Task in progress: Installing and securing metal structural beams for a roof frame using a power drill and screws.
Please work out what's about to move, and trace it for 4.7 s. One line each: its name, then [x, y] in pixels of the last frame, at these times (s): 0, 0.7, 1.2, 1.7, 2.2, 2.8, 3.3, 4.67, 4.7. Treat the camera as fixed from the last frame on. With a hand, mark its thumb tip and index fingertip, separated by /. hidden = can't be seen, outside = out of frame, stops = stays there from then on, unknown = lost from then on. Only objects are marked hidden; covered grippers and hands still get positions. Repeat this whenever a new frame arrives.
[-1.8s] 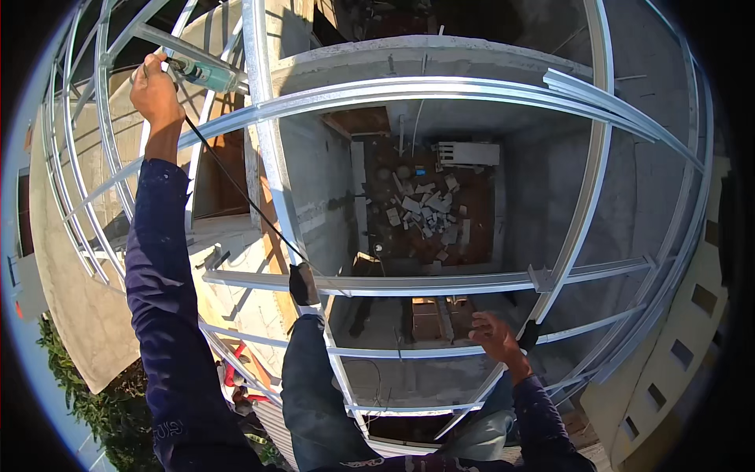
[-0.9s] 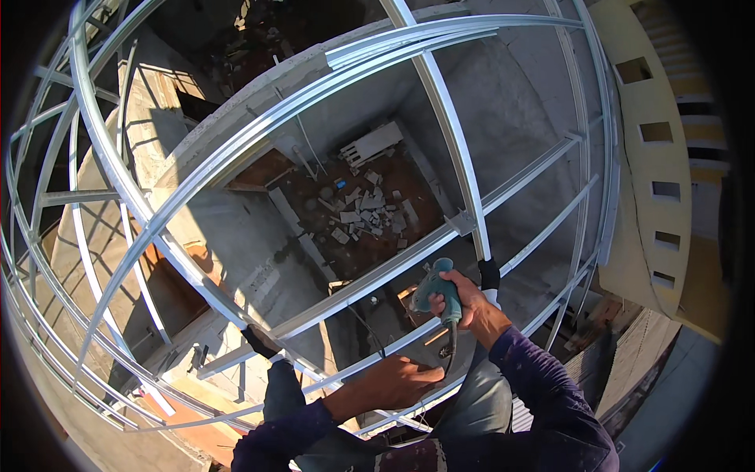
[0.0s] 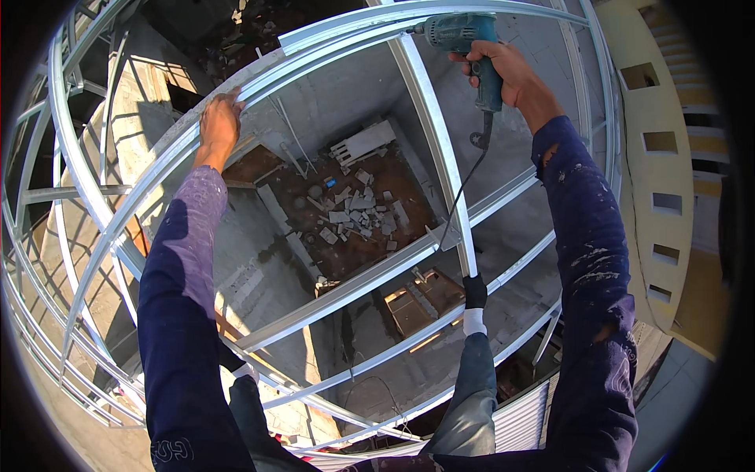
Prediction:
teal corded power drill: [467, 38] [466, 34] [463, 31] [468, 36] [480, 55] [470, 185] [467, 33] [494, 12] [493, 14]
short galvanized steel batten: [425, 8] [425, 8] [425, 8] [425, 8] [425, 8] [425, 8] [378, 12] [342, 13] [341, 14]
left hand: [239, 103]/[238, 86] [239, 105]/[238, 88] [282, 82]/[257, 50] [283, 83]/[263, 69] [278, 76]/[257, 55] [333, 82]/[341, 82] [275, 43]/[253, 50] [281, 26]/[269, 33] [280, 27]/[268, 34]
right hand: [472, 56]/[461, 50] [474, 58]/[465, 51] [469, 52]/[471, 53] [472, 57]/[470, 60] [490, 84]/[475, 74] [488, 232]/[466, 187] [475, 58]/[464, 51] outside outside

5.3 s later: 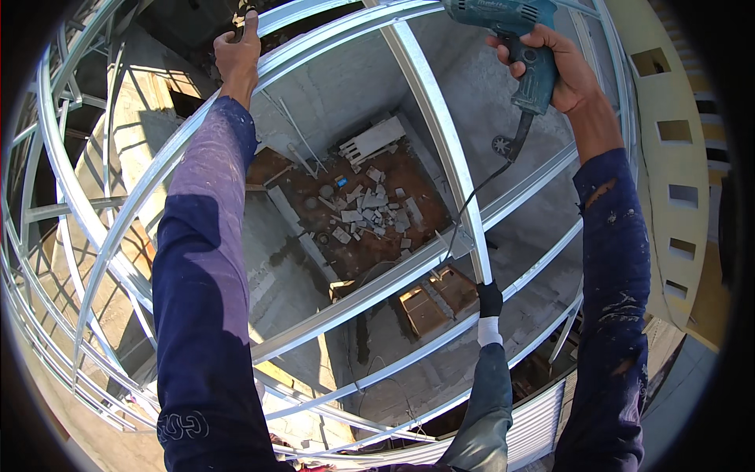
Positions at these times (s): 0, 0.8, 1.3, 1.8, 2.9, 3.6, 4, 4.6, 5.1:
teal corded power drill: [510, 19] [465, 236] [469, 259] [477, 290] [470, 286] [486, 285] [470, 305] stops
short galvanized steel batten: [307, 8] [316, 3] [316, 3] [316, 3] [316, 3] [316, 3] outside outside [453, 4]
small metal screw: hidden hidden [324, 147] [368, 161] [381, 192] [399, 180] [409, 224] [409, 222] [414, 229]
left hand: [253, 18]/[239, 35] [335, 125]/[355, 129] [308, 126]/[322, 115] [362, 149]/[369, 131] [371, 184]/[381, 164] [298, 138]/[309, 130] [273, 36]/[263, 17] [300, 43]/[274, 38] [295, 58]/[285, 37]
right hand: [526, 39]/[499, 25] [485, 287]/[457, 245] [485, 312]/[466, 264] [486, 340]/[473, 290] [477, 340]/[465, 287] [490, 336]/[482, 287] [470, 352]/[470, 307] stops

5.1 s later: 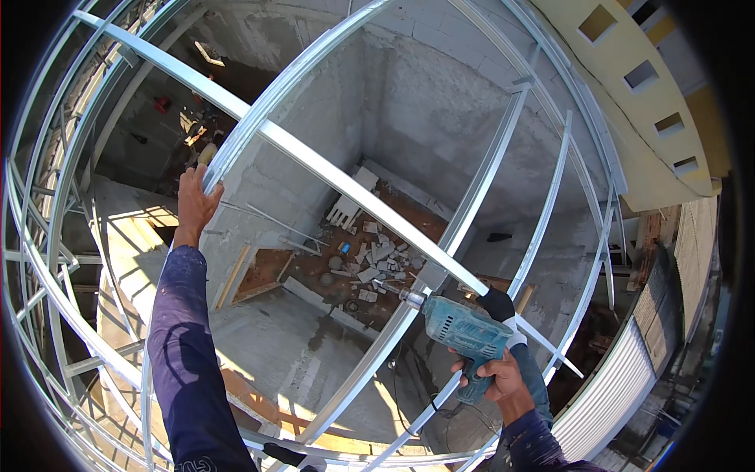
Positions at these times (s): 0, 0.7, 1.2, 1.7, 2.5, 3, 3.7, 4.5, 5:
teal corded power drill: [465, 330] [463, 333] [464, 336] [464, 335] [468, 329] [473, 325] [483, 327] [487, 325] [481, 328]
short galvanized steel batten: [289, 78] [298, 69] [314, 52] [341, 23] [370, 5] [354, 15] [348, 24] [308, 56] [322, 45]
small metal screw: [379, 283] [385, 284] [391, 292] hidden hidden hidden hidden hidden hidden
left hand: [221, 182]/[204, 169] [219, 168]/[208, 161] [233, 140]/[222, 141] [244, 117]/[234, 113] [275, 77]/[263, 78] [282, 68]/[266, 66] [263, 88]/[251, 92] [245, 131]/[229, 123] [241, 125]/[228, 121]
right hand: [480, 372]/[467, 335] [479, 371]/[470, 335] [479, 372]/[470, 338] [477, 373]/[465, 341] [479, 366]/[469, 334] [482, 365]/[471, 333] [491, 363]/[484, 332] [499, 358]/[491, 328] [492, 361]/[484, 330]

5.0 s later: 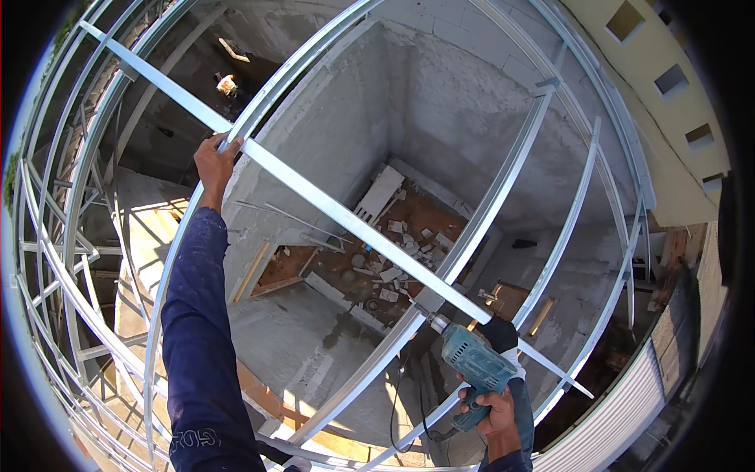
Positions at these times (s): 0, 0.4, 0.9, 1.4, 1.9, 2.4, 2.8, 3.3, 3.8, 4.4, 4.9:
teal corded power drill: [475, 362] [475, 356] [446, 200] [279, 105] [271, 108] [266, 109] [267, 106] [276, 105] stops
short galvanized steel batten: [304, 57] [328, 29] [264, 50] [248, 62] [246, 65] [246, 65] [246, 65] [247, 67] [262, 56] [271, 52] [266, 59]
small metal screw: hidden hidden [309, 165] [229, 150] hidden hidden hidden hidden hidden hidden hidden
left hand: [239, 139]/[227, 134] [245, 142]/[234, 133] [269, 137]/[258, 122] [274, 137]/[265, 124] [275, 138]/[267, 125] [275, 136]/[265, 123] [275, 137]/[267, 124] [258, 113]/[252, 133] [280, 111]/[272, 126] [285, 112]/[280, 122] [283, 113]/[279, 124]
right hand: [480, 398]/[479, 364] [479, 399]/[478, 359] [485, 268]/[463, 208] [294, 122]/[304, 110] [289, 127]/[301, 114] [290, 131]/[301, 116] [289, 127]/[300, 111] [302, 133]/[310, 116] [300, 127]/[308, 117] [296, 125]/[305, 104] [305, 122]/[311, 108]

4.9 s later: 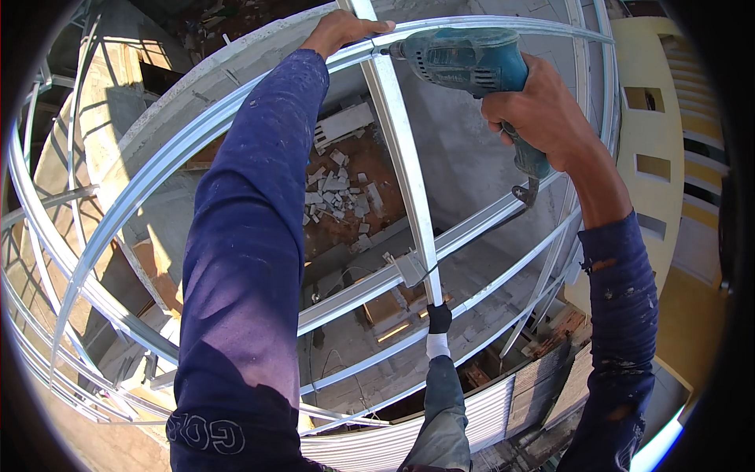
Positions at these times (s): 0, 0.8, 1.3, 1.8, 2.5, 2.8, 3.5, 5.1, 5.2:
teal corded power drill: [470, 63] [449, 65] [454, 49] [500, 148] [476, 248] [471, 251] [484, 43] [440, 19] [438, 20]
short galvanized steel batten: [501, 22] [496, 23] [545, 45] stops
left hand: [397, 34]/[367, 33] [391, 32]/[359, 20] [336, 10]/[329, 5] [305, 123]/[298, 108] [335, 149]/[338, 136] [343, 164]/[351, 157] [240, 102]/[233, 71] [229, 107]/[235, 89] [229, 106]/[236, 88]
right hand: [495, 113]/[498, 99] [472, 92]/[473, 62] [485, 95]/[489, 95] [515, 213]/[495, 157] [485, 307]/[473, 251] [488, 298]/[491, 240] [504, 87]/[492, 59] [478, 54]/[470, 34] [480, 49]/[468, 25]

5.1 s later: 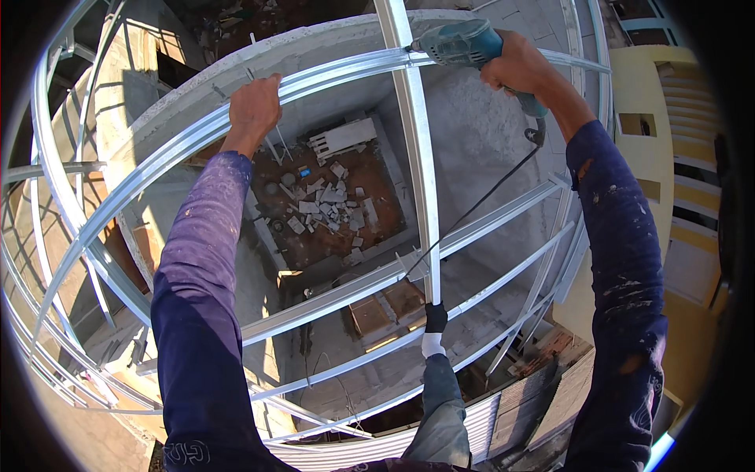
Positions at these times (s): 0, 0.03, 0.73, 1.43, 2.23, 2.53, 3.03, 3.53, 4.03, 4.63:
teal corded power drill: [465, 45] [463, 46] [526, 251] [476, 289] [488, 278] [500, 252] [477, 229] [476, 232] [495, 224] [499, 231]
left hand: [270, 95]/[277, 80] [270, 95]/[277, 80] [263, 92]/[255, 63] [387, 147]/[358, 113] [383, 133]/[356, 126] [370, 137]/[346, 132] [348, 135]/[325, 134] [339, 140]/[318, 141] [340, 146]/[323, 149] [348, 156]/[331, 158]
right hand: [493, 75]/[487, 59] [494, 71]/[486, 52] [518, 284]/[519, 256] [466, 305]/[467, 291] [478, 285]/[484, 281] [490, 248]/[500, 258] [465, 216]/[479, 241] [463, 217]/[477, 242] [483, 211]/[496, 236] [485, 216]/[500, 240]

